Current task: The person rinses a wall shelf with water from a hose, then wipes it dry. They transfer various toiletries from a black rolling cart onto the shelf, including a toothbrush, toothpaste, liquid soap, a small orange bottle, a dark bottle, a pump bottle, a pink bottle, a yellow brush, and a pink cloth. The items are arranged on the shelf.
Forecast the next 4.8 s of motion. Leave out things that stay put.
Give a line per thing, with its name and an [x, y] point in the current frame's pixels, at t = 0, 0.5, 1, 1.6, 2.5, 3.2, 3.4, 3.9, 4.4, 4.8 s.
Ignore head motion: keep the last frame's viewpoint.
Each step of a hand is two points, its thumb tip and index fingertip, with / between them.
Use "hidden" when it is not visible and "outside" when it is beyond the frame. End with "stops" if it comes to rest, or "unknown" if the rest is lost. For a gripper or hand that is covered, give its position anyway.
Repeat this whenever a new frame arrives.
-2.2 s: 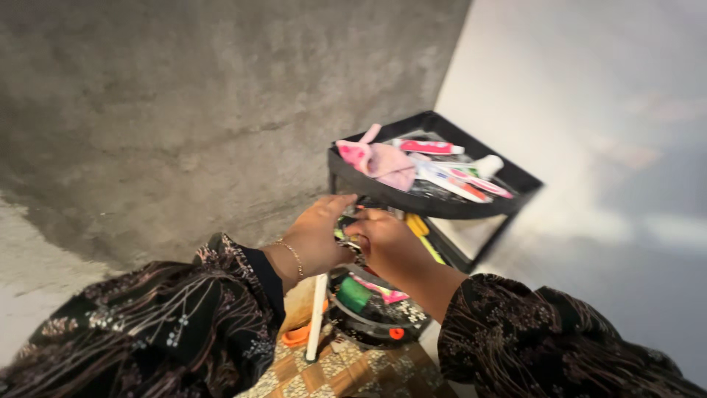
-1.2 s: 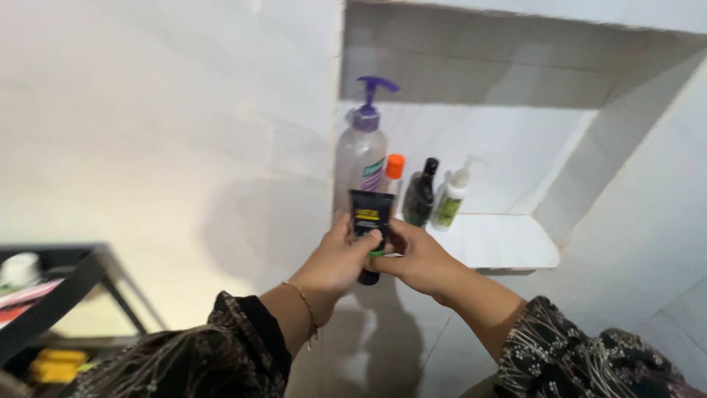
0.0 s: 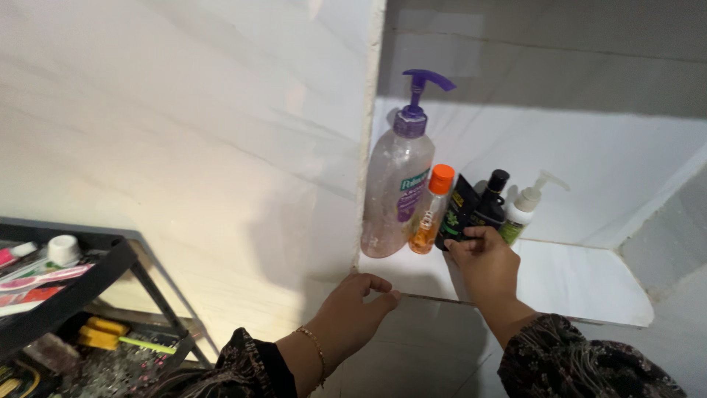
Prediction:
black tube with green print: [456, 214] [462, 193] stops
pale green spray bottle with white top: outside outside outside outside outside outside outside outside outside [110, 296]
left hand: [396, 296]/[386, 293] [280, 340]/[275, 335] outside outside outside outside outside outside outside [115, 273]/[136, 267]
right hand: [449, 245]/[467, 235] [308, 281]/[326, 284] outside outside outside outside outside outside outside [132, 319]/[154, 272]

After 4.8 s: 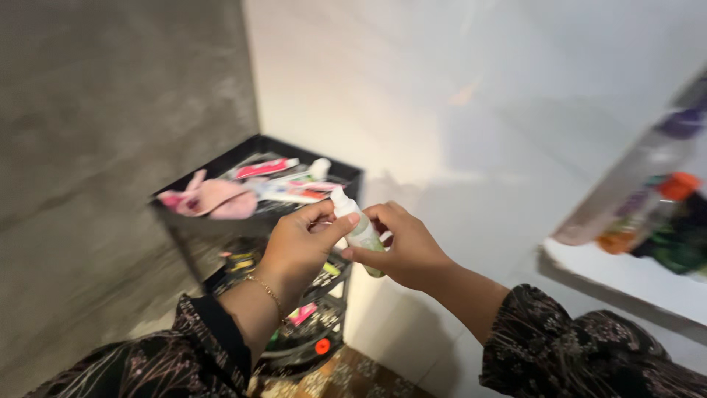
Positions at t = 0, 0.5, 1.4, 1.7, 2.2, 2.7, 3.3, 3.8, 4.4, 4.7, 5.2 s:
pale green spray bottle with white top: [360, 232] [606, 254] outside outside outside outside stops
left hand: [355, 218]/[355, 218] [527, 272]/[527, 281] [653, 328]/[638, 333] [638, 322]/[624, 329] [607, 319]/[597, 327] [551, 310]/[544, 320] [298, 299]/[307, 302] [186, 332]/[190, 318] [215, 277]/[218, 231] [222, 267]/[221, 226] [221, 255]/[224, 229]
right hand: [348, 255]/[359, 227] [575, 260]/[598, 243] outside outside outside outside [350, 292]/[354, 289] [246, 303]/[246, 259] [250, 304]/[245, 263] [212, 248]/[203, 213] [225, 245]/[222, 223]

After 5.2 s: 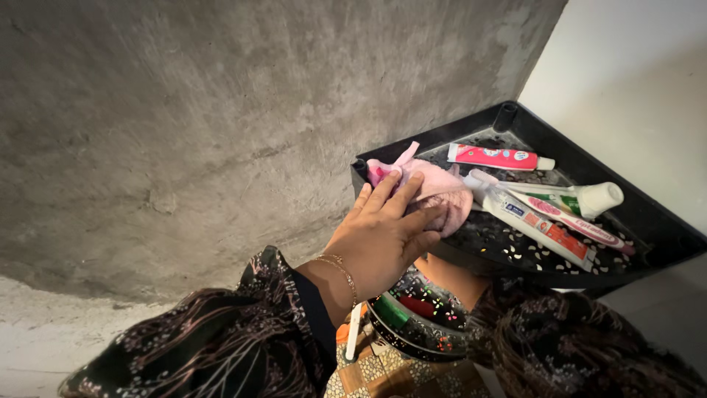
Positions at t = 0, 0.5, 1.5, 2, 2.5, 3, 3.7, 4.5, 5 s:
left hand: [433, 241]/[441, 206] [443, 255]/[455, 213] outside/[615, 289] unknown
right hand: [398, 203]/[402, 178] [425, 284]/[422, 271] outside outside unknown

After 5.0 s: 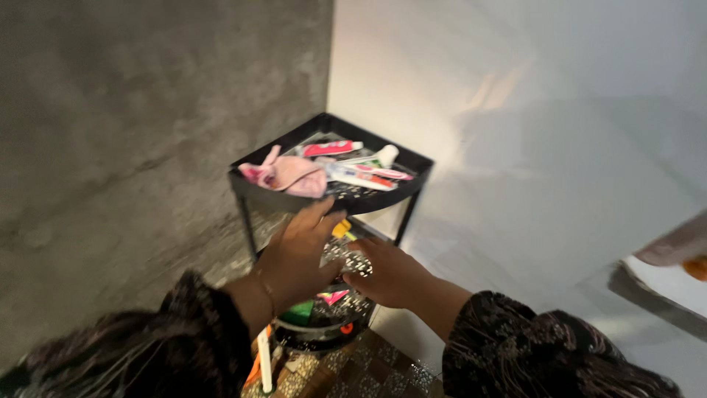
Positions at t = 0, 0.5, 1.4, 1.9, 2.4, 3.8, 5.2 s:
clear bottle with pink cap: hidden hidden hidden [318, 272] [331, 260] outside outside
left hand: [340, 263]/[340, 213] [321, 257]/[336, 210] [349, 248]/[339, 228] [286, 189]/[291, 177] [298, 252]/[288, 257] outside outside
right hand: [348, 278]/[352, 248] [342, 280]/[348, 245] [331, 264]/[334, 251] [344, 272]/[346, 270] [382, 235]/[368, 228] outside outside

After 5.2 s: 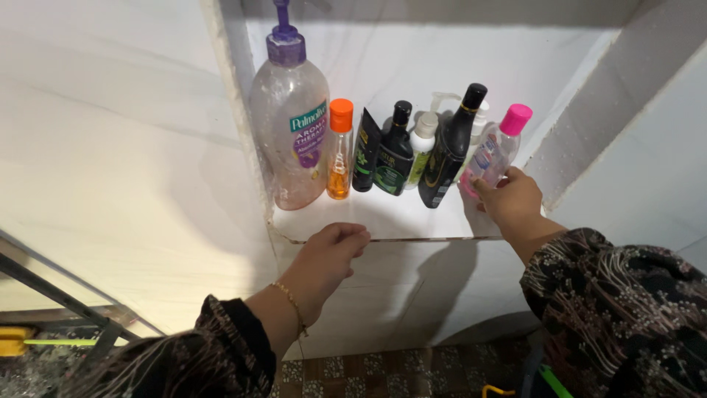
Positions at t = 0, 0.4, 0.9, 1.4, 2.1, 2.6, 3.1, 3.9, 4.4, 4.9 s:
clear bottle with pink cap: [493, 155] [460, 149] stops
yellow sponge brush with green handle: [20, 342] [20, 342] [20, 342] [20, 342] [56, 342] hidden hidden outside outside [298, 238]
left hand: [365, 236]/[366, 237] [294, 270]/[300, 269] [104, 356]/[127, 346] outside outside outside outside outside outside [267, 229]/[276, 185]
right hand: [474, 182]/[488, 179] [388, 230]/[404, 225] [97, 346]/[106, 318] outside [53, 368]/[32, 336] [57, 372]/[38, 364] [78, 349]/[66, 345] [26, 321]/[51, 321] [125, 306]/[132, 316] [374, 270]/[377, 258]

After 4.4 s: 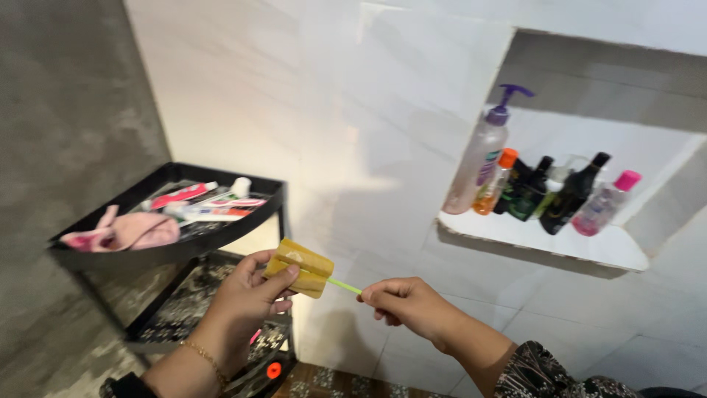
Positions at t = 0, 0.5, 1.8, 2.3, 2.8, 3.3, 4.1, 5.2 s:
yellow sponge brush with green handle: [310, 272] [520, 274] [656, 278] [649, 244] stops
pink cloth: [81, 268] [81, 268] [81, 268] [81, 268] [81, 268] [135, 285] [64, 244] [359, 311]
pink and white toothbrush: [230, 203] [230, 203] [230, 203] [230, 203] [230, 203] [230, 203] [178, 222] [439, 254]
left hand: [294, 267]/[289, 261] [488, 266]/[473, 240] [492, 305]/[479, 298] [414, 222]/[400, 201] [148, 231]/[134, 191] [123, 293]/[117, 267] outside/[16, 241] [353, 272]/[363, 269]
right hand: [369, 295]/[361, 304] [531, 321]/[530, 313] [628, 296]/[656, 286] [415, 221]/[416, 182] [224, 223]/[202, 181] [206, 275]/[195, 230] [206, 230]/[207, 230] [444, 225]/[415, 238]

